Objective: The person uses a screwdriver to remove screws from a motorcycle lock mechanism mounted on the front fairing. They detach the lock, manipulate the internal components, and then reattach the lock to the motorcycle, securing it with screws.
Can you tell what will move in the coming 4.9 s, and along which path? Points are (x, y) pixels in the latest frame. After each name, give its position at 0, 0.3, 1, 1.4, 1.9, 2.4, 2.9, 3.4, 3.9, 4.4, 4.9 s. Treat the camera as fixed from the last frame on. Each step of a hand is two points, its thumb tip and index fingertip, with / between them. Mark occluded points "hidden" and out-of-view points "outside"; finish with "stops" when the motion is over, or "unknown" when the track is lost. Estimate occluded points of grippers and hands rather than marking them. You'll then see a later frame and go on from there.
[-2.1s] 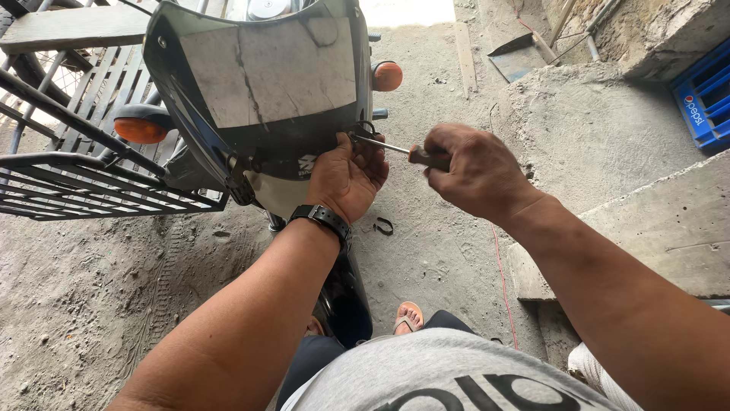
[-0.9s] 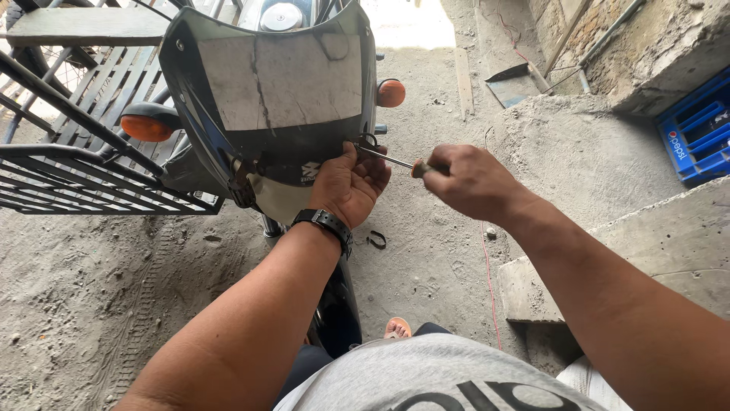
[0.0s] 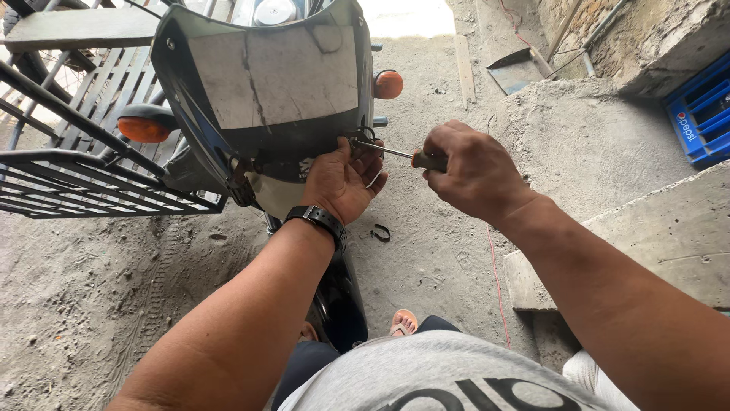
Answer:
screwdriver with gray and orange handle: (419, 159) (417, 160) (417, 162) (414, 166) (426, 177) (450, 207) (459, 201) (448, 159) (439, 143) (448, 138) (427, 149)
small dark metal lock bracket: (360, 148) (360, 148) (361, 146) (360, 145) (368, 150) (379, 154) (385, 145) (405, 178) (397, 161) (399, 145) (383, 168)
left hand: (342, 135)/(363, 141) (341, 136)/(365, 141) (342, 135)/(366, 140) (341, 136)/(363, 139) (352, 144)/(372, 150) (362, 152)/(381, 147) (371, 141)/(388, 139) (392, 170)/(396, 171) (321, 164)/(366, 164) (353, 188)/(364, 166) (352, 177)/(360, 180)
right hand: (417, 170)/(424, 159) (423, 169)/(433, 172) (421, 170)/(436, 177) (413, 173)/(431, 177) (428, 190)/(441, 185) (448, 223)/(456, 216) (456, 219)/(461, 211) (416, 184)/(434, 176) (414, 166)/(424, 157) (426, 159)/(436, 155) (403, 175)/(411, 165)

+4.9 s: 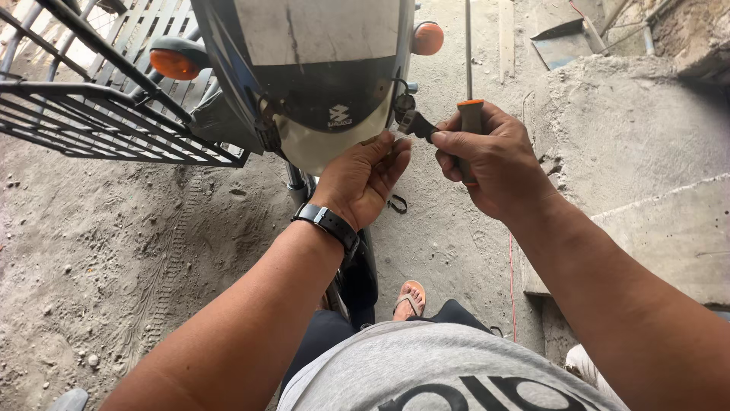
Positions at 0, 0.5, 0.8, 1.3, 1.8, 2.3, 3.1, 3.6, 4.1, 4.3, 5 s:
screwdriver with gray and orange handle: (470, 107) (444, 109) (439, 108) (457, 111) (554, 106) (547, 119) (498, 144) (483, 156) (458, 179) (495, 199) (671, 331)
small dark metal lock bracket: (419, 124) (399, 133) (396, 133) (410, 127) (492, 113) (488, 124) (455, 151) (421, 157) (438, 171) (477, 189) (652, 310)
left hand: (382, 135)/(390, 139) (381, 139)/(391, 137) (386, 141)/(404, 132) (403, 141)/(415, 142) (437, 126)/(448, 115) (470, 135)/(475, 121) (444, 132)/(457, 137) (410, 141)/(431, 144) (432, 151)/(456, 149) (473, 162)/(498, 170) (635, 250)/(643, 276)
right hand: (439, 134)/(449, 124) (414, 143)/(425, 134) (413, 144)/(422, 135) (429, 143)/(438, 136) (510, 130)/(524, 124) (503, 142)/(517, 138) (466, 169)/(474, 165) (443, 162)/(450, 159) (416, 192)/(430, 182) (451, 202)/(463, 199) (639, 318)/(652, 312)

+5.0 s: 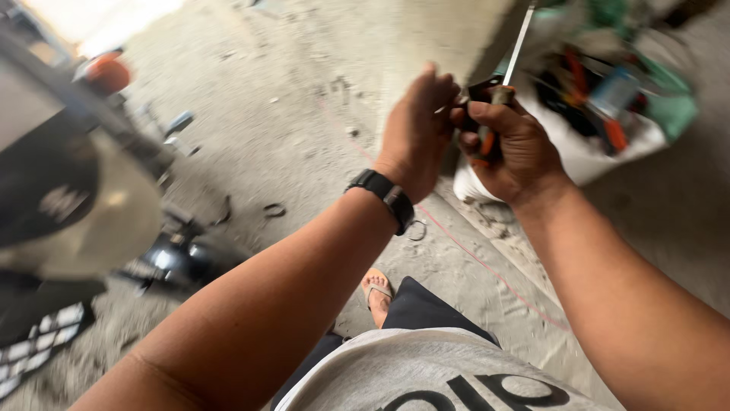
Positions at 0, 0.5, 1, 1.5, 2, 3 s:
screwdriver with gray and orange handle: (502, 94) (558, 118) (584, 96) (569, 99) (581, 116) (469, 190)
small dark metal lock bracket: (480, 94) (543, 109) hidden hidden hidden hidden
left hand: (427, 68)/(458, 78) (479, 55)/(503, 78) (494, 53)/(515, 82) (488, 60)/(501, 88) (486, 81)/(493, 104) (403, 106)/(412, 117)
right hand: (479, 107)/(483, 94) (537, 118)/(536, 116) (555, 98)/(571, 93) (543, 112)/(575, 97) (561, 119)/(579, 113) (459, 196)/(461, 188)

